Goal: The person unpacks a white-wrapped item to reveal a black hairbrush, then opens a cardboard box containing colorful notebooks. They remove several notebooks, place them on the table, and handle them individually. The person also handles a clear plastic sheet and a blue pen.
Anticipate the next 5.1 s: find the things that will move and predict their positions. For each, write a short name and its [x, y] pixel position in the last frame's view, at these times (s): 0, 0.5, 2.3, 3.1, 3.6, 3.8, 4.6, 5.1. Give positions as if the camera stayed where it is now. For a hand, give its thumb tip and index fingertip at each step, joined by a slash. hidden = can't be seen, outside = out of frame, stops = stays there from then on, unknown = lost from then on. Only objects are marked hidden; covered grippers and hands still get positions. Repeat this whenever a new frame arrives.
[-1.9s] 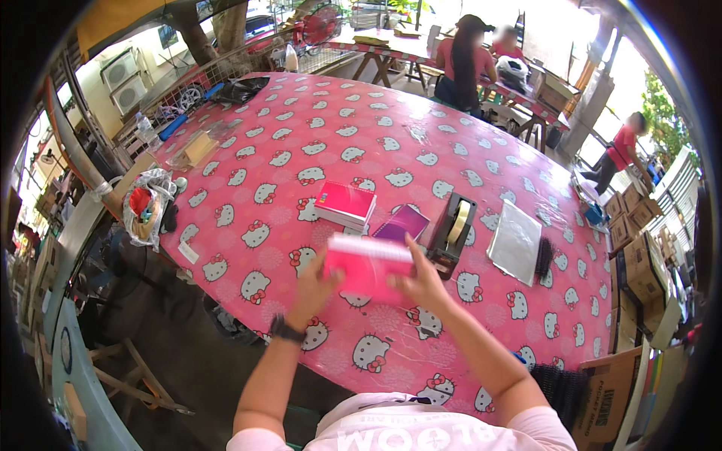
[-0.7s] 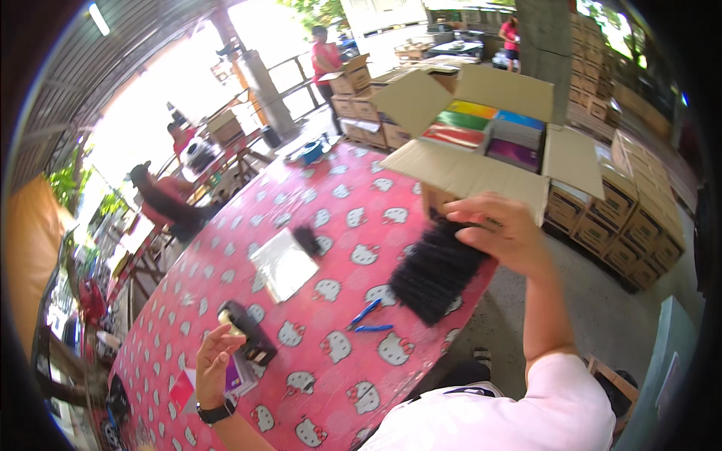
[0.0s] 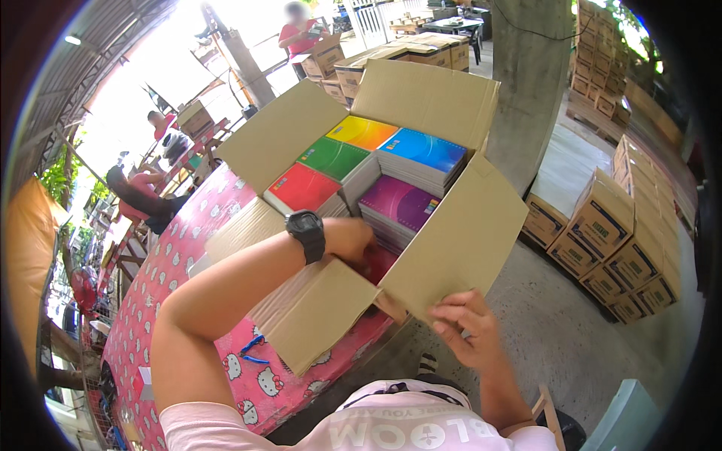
stack of pink notebooks: [379, 264] hidden [358, 270] [350, 260] [345, 253] [350, 253] [349, 225] [206, 289]
left hand: [365, 264]/[372, 253] [370, 270]/[365, 262] [375, 272]/[372, 274] [369, 266]/[366, 270] [364, 266]/[364, 271] [365, 261]/[368, 267] [346, 231]/[332, 198] [167, 333]/[164, 296]
right hand: [437, 326]/[436, 313] [437, 333]/[433, 321] [447, 334]/[442, 324] [453, 330]/[452, 324] [448, 329]/[449, 319] [447, 326]/[447, 317] [456, 322]/[453, 316] [351, 441]/[318, 423]

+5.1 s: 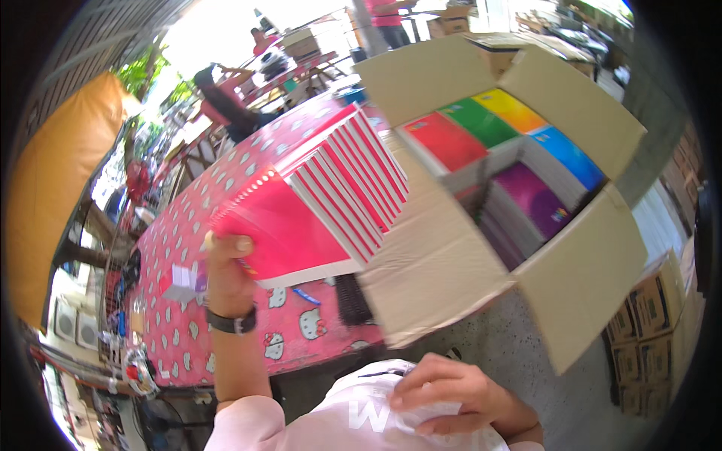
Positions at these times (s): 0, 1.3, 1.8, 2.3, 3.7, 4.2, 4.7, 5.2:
stack of pink notebooks: [310, 206] [226, 313] [238, 313] [246, 318] [256, 323] [254, 326] [242, 341] [227, 333]
left hand: [240, 243]/[248, 198] [213, 329]/[225, 319] [226, 327]/[234, 321] [231, 329]/[241, 322] [256, 341]/[245, 326] [254, 349]/[247, 334] [224, 358]/[228, 345] [213, 348]/[217, 338]
right hand: [416, 429]/[395, 402] [230, 315]/[239, 295] [239, 312]/[250, 295] [249, 317]/[257, 298] [251, 319]/[250, 288] [254, 320]/[249, 289] [254, 321]/[250, 292] [236, 329]/[230, 306]

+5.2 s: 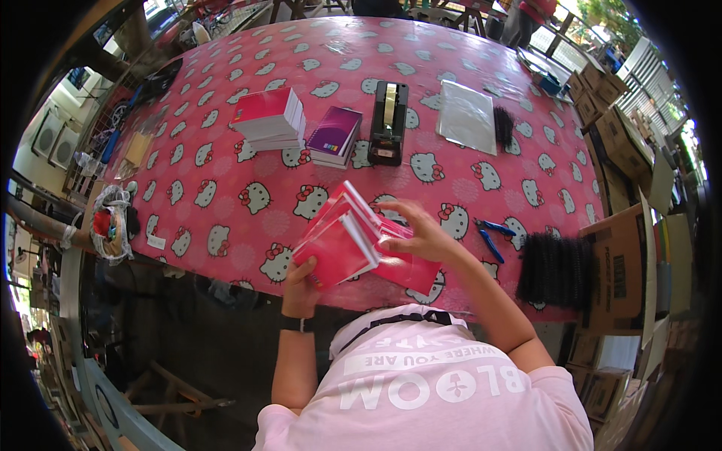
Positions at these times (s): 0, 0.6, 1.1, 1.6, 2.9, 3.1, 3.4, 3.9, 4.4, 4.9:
stack of pink notebooks: [355, 242] [390, 241] [412, 256] [402, 257] [396, 235] [391, 233] [391, 225] [390, 221] [394, 224] [284, 191]
left hand: [313, 256]/[318, 239] [358, 253]/[357, 238] [387, 254]/[384, 227] [387, 265]/[363, 223] [376, 279]/[356, 214] [375, 266]/[350, 208] [379, 255]/[343, 199] [383, 251]/[351, 199] [383, 249]/[357, 198] [266, 188]/[274, 188]
right hand: [384, 246]/[382, 205] [444, 217]/[431, 220] [430, 236]/[425, 220] [401, 259]/[408, 222] [413, 273]/[439, 204] [408, 265]/[432, 200] [412, 254]/[423, 197] [427, 231]/[439, 197] [411, 262]/[429, 197] [322, 202]/[322, 184]

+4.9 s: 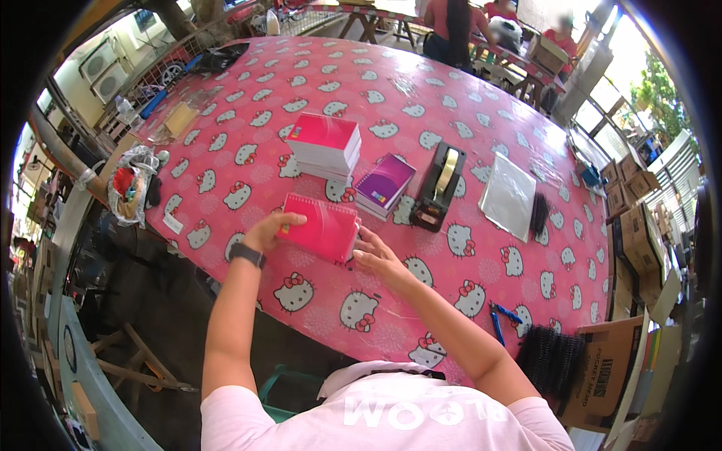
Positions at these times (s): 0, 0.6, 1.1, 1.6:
stack of pink notebooks: [320, 228] [309, 184] stops
left hand: [303, 218]/[309, 219] [273, 153]/[263, 159] [284, 176]/[292, 182] [511, 206]/[508, 177]
right hand: [357, 252]/[358, 230] [459, 299]/[448, 288] [510, 337]/[509, 322] outside/[628, 445]

